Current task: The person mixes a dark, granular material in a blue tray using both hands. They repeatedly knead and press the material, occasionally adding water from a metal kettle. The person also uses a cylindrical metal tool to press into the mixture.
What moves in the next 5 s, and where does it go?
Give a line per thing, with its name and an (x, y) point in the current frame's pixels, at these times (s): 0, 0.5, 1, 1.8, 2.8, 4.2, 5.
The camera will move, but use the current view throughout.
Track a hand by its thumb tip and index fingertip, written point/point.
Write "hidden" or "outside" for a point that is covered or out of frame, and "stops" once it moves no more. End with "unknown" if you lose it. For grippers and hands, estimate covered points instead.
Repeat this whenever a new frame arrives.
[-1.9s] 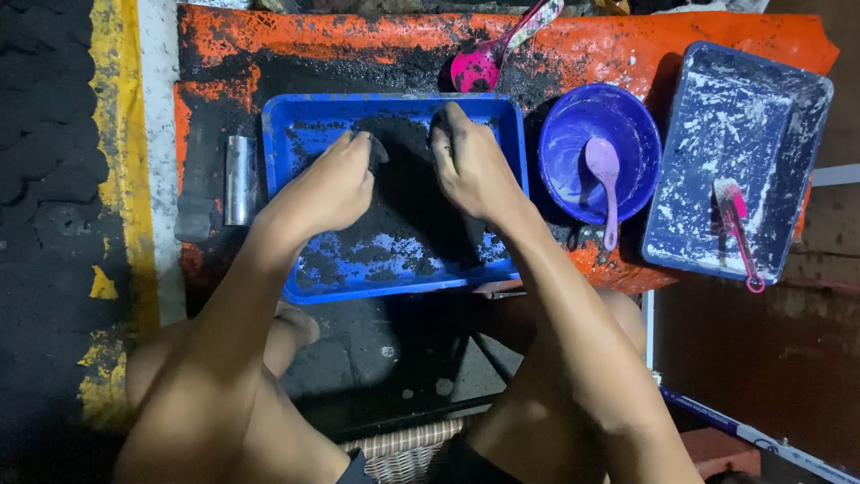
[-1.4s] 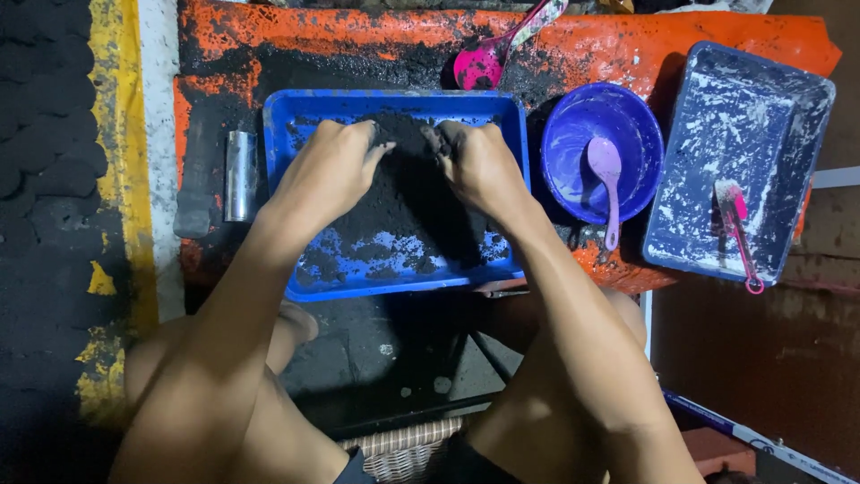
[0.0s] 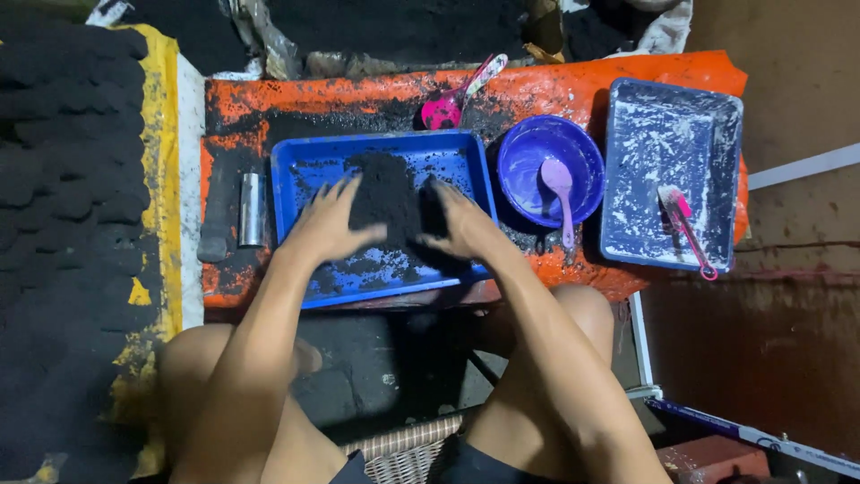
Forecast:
dark granular mixture: (386, 204) (384, 202) (379, 200) (386, 201) (377, 189) stops
left hand: (389, 232)/(361, 178) (389, 229)/(370, 167) (368, 212)/(371, 177) (354, 207)/(362, 195) (351, 167)/(344, 170) (345, 163)/(355, 140) (352, 153)/(350, 139)
right hand: (422, 242)/(432, 187) (379, 246)/(399, 163) (383, 229)/(380, 179) (414, 182)/(409, 175) (408, 172)/(410, 167) (401, 160)/(402, 154) (407, 166)/(403, 162)

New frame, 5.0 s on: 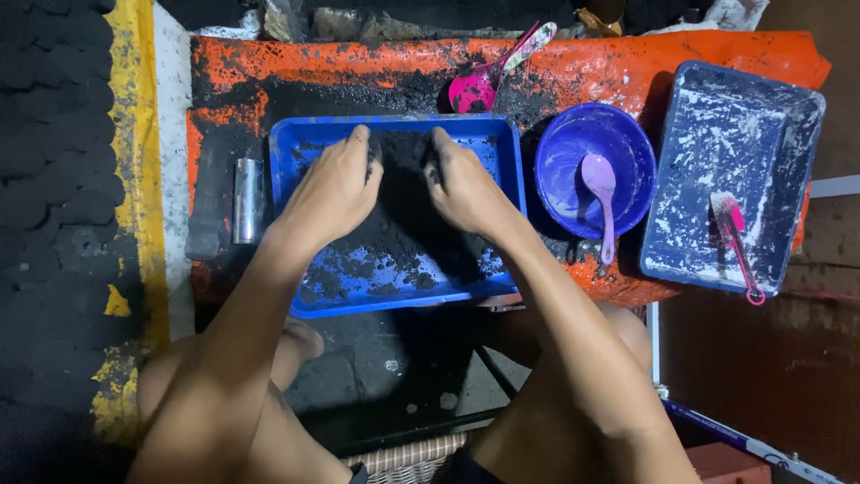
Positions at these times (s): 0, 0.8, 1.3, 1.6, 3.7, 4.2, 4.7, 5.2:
metal kettle: hidden hidden outside outside hidden outside (664, 418) (592, 368)
dark granular mixture: (400, 199) (404, 205) (405, 217) (415, 219) (410, 215) (407, 221) (395, 232) (395, 229)
left hand: (371, 158)/(368, 136) (378, 172)/(378, 130) (400, 222)/(374, 175) (402, 242)/(399, 204) (386, 255)/(383, 214) (406, 256)/(393, 212) (364, 195)/(366, 180) (322, 199)/(323, 194)
right hand: (435, 171)/(430, 163) (430, 161)/(422, 140) (425, 212)/(427, 185) (651, 269)/(647, 249) unknown

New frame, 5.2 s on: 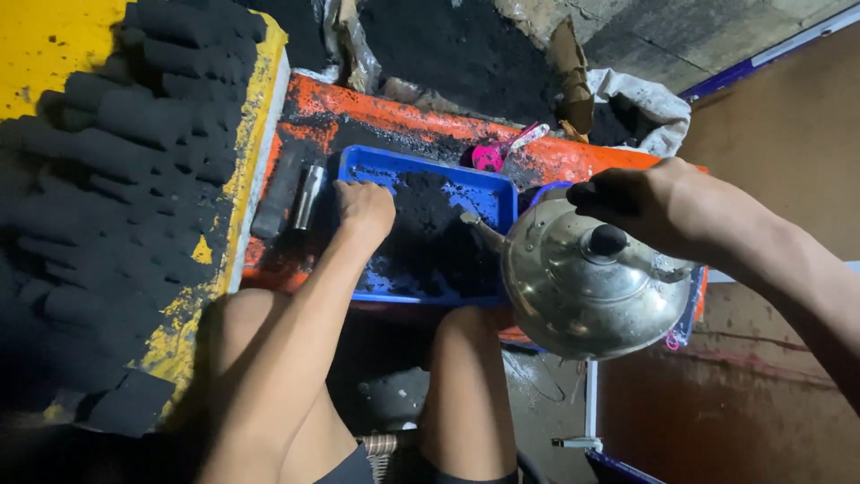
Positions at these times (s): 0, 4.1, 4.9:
dark granular mixture: (427, 235) (446, 254) (440, 206)
left hand: (381, 201)/(376, 200) (403, 303)/(389, 277) (428, 220)/(415, 198)
right hand: (584, 204)/(591, 199) outside (443, 229)/(462, 202)

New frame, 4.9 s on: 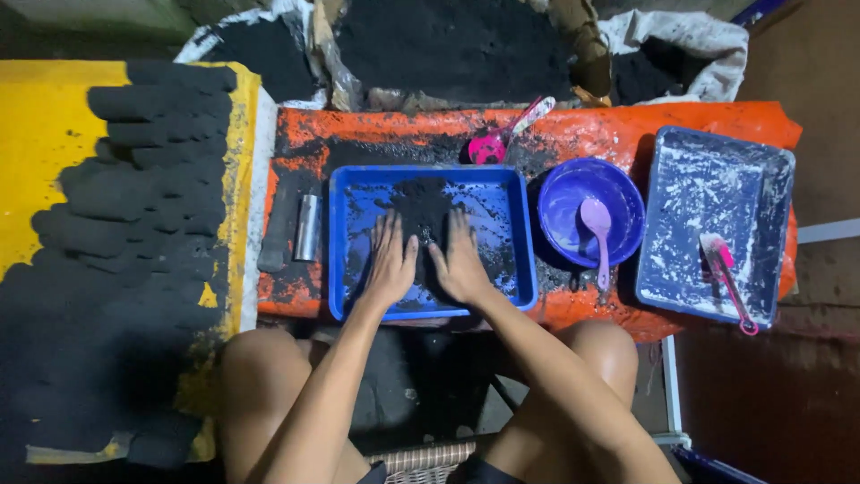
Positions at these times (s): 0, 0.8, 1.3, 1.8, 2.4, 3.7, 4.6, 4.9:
left hand: (413, 238)/(400, 216) (394, 231)/(376, 220) (392, 223)/(377, 209) (395, 227)/(381, 212) (395, 227)/(382, 212) (395, 234)/(381, 218) stops
right hand: (430, 245)/(451, 211) (397, 284)/(416, 205) (416, 243)/(415, 222) (400, 262)/(402, 222) (403, 254)/(405, 217) (419, 254)/(411, 229) (430, 251)/(444, 192) (417, 257)/(413, 218)

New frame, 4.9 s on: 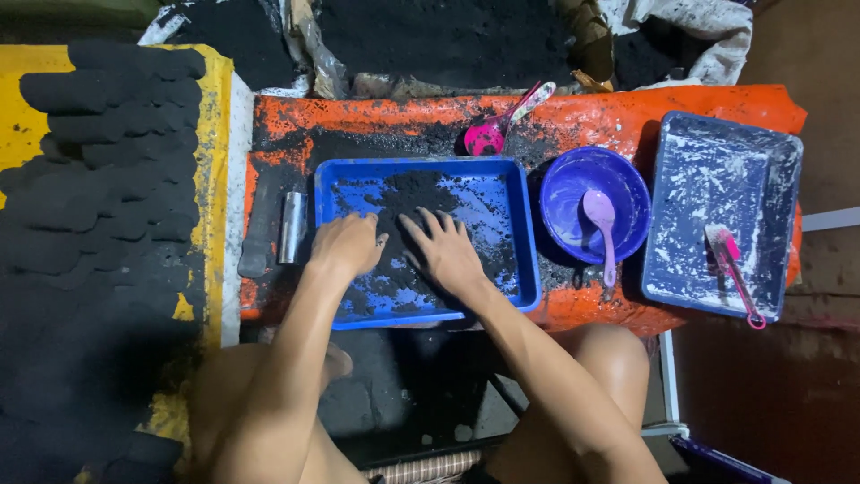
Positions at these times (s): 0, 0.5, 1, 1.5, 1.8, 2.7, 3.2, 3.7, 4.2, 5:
dark granular mixture: (407, 226) (409, 229) (407, 232) (429, 228) (427, 225) (419, 231) (419, 223) (426, 235) (426, 236) (390, 233)
left hand: (382, 239)/(372, 220) (383, 241)/(371, 221) (380, 239)/(373, 219) (431, 237)/(408, 200) (433, 242)/(423, 212) (421, 279)/(388, 217) (409, 261)/(413, 225) (410, 245)/(403, 230) (412, 248)/(403, 232) (348, 210)/(349, 217)
right hand: (412, 259)/(407, 216) (434, 243)/(431, 217) (416, 235)/(408, 205) (455, 281)/(466, 236) (453, 268)/(451, 244) (426, 256)/(426, 217) (423, 243)/(419, 231) (441, 224)/(439, 203) (426, 288)/(439, 215) (390, 256)/(393, 217)

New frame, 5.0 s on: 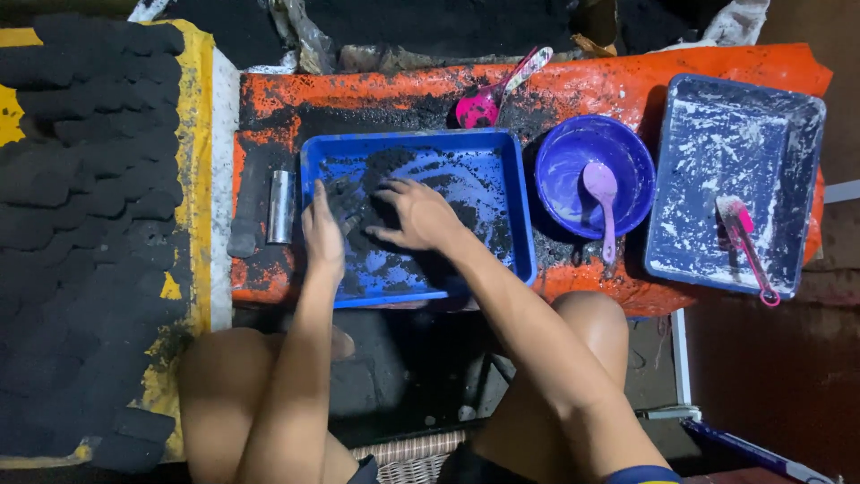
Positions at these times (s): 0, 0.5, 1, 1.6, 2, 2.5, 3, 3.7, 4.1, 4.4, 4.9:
dark granular mixture: (374, 212) (377, 221) (394, 220) (404, 221) (411, 227) (402, 224) (423, 226) (416, 219) (427, 220) (431, 211) (408, 197)
left hand: (325, 188)/(332, 198) (349, 186)/(350, 188) (364, 193)/(358, 188) (405, 228)/(399, 196) (395, 225)/(385, 222) (395, 215)/(393, 199) (417, 227)/(413, 209) (425, 238)/(413, 204) (413, 218)/(408, 209) (422, 196)/(407, 204) (386, 186)/(374, 168)
right hand: (373, 236)/(377, 196) (382, 240)/(373, 221) (418, 199)/(417, 193) (412, 239)/(410, 207) (439, 223)/(447, 214) (400, 244)/(402, 200) (435, 235)/(448, 197) (433, 218)/(434, 209) (449, 168)/(444, 194) (442, 180)/(438, 176) (427, 169)/(429, 180)

